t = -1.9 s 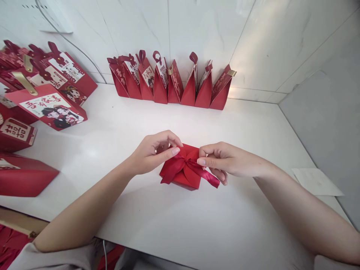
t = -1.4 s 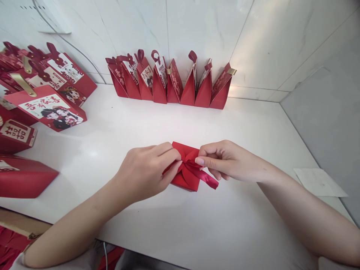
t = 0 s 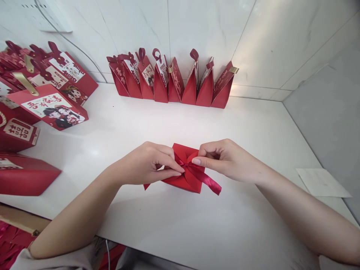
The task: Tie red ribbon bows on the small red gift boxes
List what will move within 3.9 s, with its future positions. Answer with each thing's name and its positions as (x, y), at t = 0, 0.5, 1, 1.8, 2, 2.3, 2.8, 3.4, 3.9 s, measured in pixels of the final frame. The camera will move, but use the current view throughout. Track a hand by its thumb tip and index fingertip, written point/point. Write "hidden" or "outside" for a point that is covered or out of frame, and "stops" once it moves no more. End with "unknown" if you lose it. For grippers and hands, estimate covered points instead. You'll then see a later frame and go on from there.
left hand: (177, 174)/(186, 175) (178, 178)/(188, 183) (174, 164)/(168, 172) (172, 176)/(155, 177) (180, 169)/(169, 170) (181, 160)/(170, 165) (184, 171)/(171, 169) (181, 168)/(161, 173) (183, 155)/(183, 151)
right hand: (193, 161)/(204, 170) (194, 154)/(206, 162) (195, 154)/(205, 162) (195, 160)/(207, 172) (194, 159)/(206, 173) (197, 167)/(209, 173) (197, 162)/(214, 173) (196, 163)/(215, 173) (196, 156)/(210, 165)

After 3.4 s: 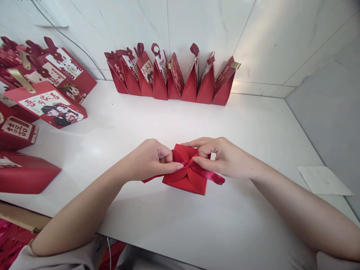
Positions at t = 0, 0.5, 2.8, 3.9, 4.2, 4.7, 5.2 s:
small red gift box: (186, 170) (187, 170) (188, 168) (181, 161) (176, 163) (176, 164) (178, 164)
red satin ribbon: (187, 164) (188, 164) (187, 161) (181, 155) (176, 157) (176, 160) (178, 159)
left hand: (181, 166)/(160, 171) (182, 153)/(183, 149) (158, 165)/(178, 151) (172, 154)/(163, 156) (171, 151)/(165, 160) (169, 165)/(160, 166) (172, 160)/(182, 137)
right hand: (196, 161)/(215, 172) (196, 154)/(210, 163) unknown

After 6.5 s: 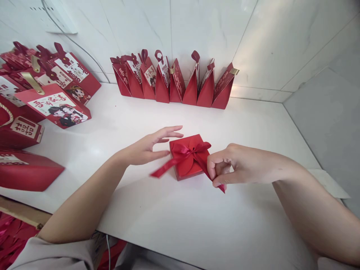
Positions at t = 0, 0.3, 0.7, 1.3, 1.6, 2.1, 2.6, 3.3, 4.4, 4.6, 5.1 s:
small red gift box: (190, 157) (190, 156) (190, 155) (191, 158) (194, 166) stops
red satin ribbon: (191, 151) (191, 151) (190, 150) (192, 155) (193, 162) (193, 160) (191, 160) (194, 161) stops
left hand: (170, 155)/(183, 129) (175, 145)/(179, 134) (175, 152)/(161, 161) (178, 170)/(164, 171) (178, 179)/(164, 176) (175, 183)/(165, 182) (157, 194)/(165, 191) (190, 161)/(192, 154) (191, 162)/(192, 163) stops
right hand: (215, 186)/(218, 184) (233, 190)/(234, 196) (207, 152)/(198, 150) (201, 152)/(194, 147) (200, 166)/(194, 163) (202, 156)/(182, 147) (204, 145)/(188, 141) (208, 169)/(211, 168) (204, 166)/(216, 170) (200, 158)/(215, 166) (201, 155)/(213, 163)

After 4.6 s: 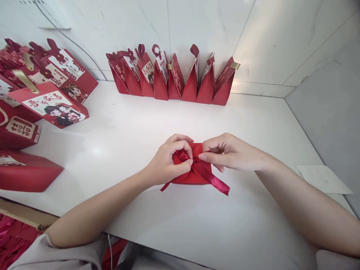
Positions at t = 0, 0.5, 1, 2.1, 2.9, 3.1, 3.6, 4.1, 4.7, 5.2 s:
small red gift box: (191, 165) (192, 164) (192, 163) (191, 161) (189, 158) (189, 157) (188, 156) (189, 156) (192, 158) (192, 160)
red satin ribbon: (195, 161) (195, 160) (193, 158) (192, 158) (190, 153) (190, 153) (188, 150) (189, 151) (192, 153) (192, 156)
left hand: (190, 161)/(191, 161) (189, 161)/(190, 161) (185, 155)/(179, 159) (194, 168)/(179, 160) (191, 163)/(179, 155) (191, 164)/(180, 155) (177, 138)/(176, 154) (178, 142)/(174, 154) (190, 158)/(184, 154) (192, 169)/(183, 159)
right hand: (200, 156)/(216, 165) (201, 154)/(214, 162) (202, 152)/(213, 161) (205, 167)/(215, 160) (205, 163)/(198, 157) (204, 163)/(198, 158) (209, 166)/(226, 174) (215, 167)/(225, 172) (224, 166)/(221, 176) (220, 174)/(225, 179)

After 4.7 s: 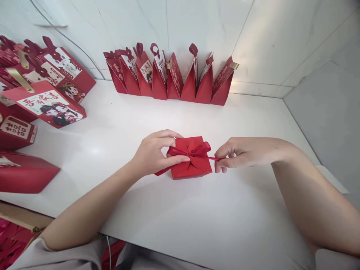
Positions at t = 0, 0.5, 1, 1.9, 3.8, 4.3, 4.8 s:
small red gift box: (191, 158) (191, 160) (190, 162) (188, 164) (188, 160) (185, 137) (182, 128)
red satin ribbon: (191, 154) (191, 156) (190, 156) (193, 160) (189, 154) (185, 137) (183, 127)
left hand: (188, 158)/(182, 154) (190, 170)/(182, 160) (189, 164)/(177, 160) (189, 160)/(187, 159) (174, 180)/(188, 144) (180, 156)/(175, 122) (178, 144)/(171, 111)
right hand: (222, 166)/(220, 176) (219, 175)/(224, 180) (223, 162)/(230, 164) (203, 160)/(211, 165) unknown

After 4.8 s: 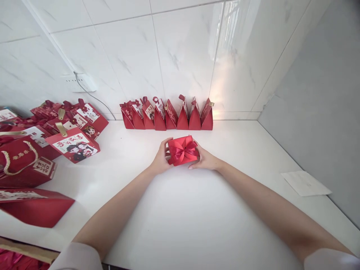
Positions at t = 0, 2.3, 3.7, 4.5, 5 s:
small red gift box: (183, 151) (178, 149) (179, 145) (177, 143) (179, 145)
red satin ribbon: (183, 150) (179, 135) (178, 131) (172, 128) hidden
right hand: (190, 169)/(188, 137) (189, 156)/(187, 141) (190, 152)/(189, 138) (189, 157)/(190, 138) (188, 157)/(193, 137)

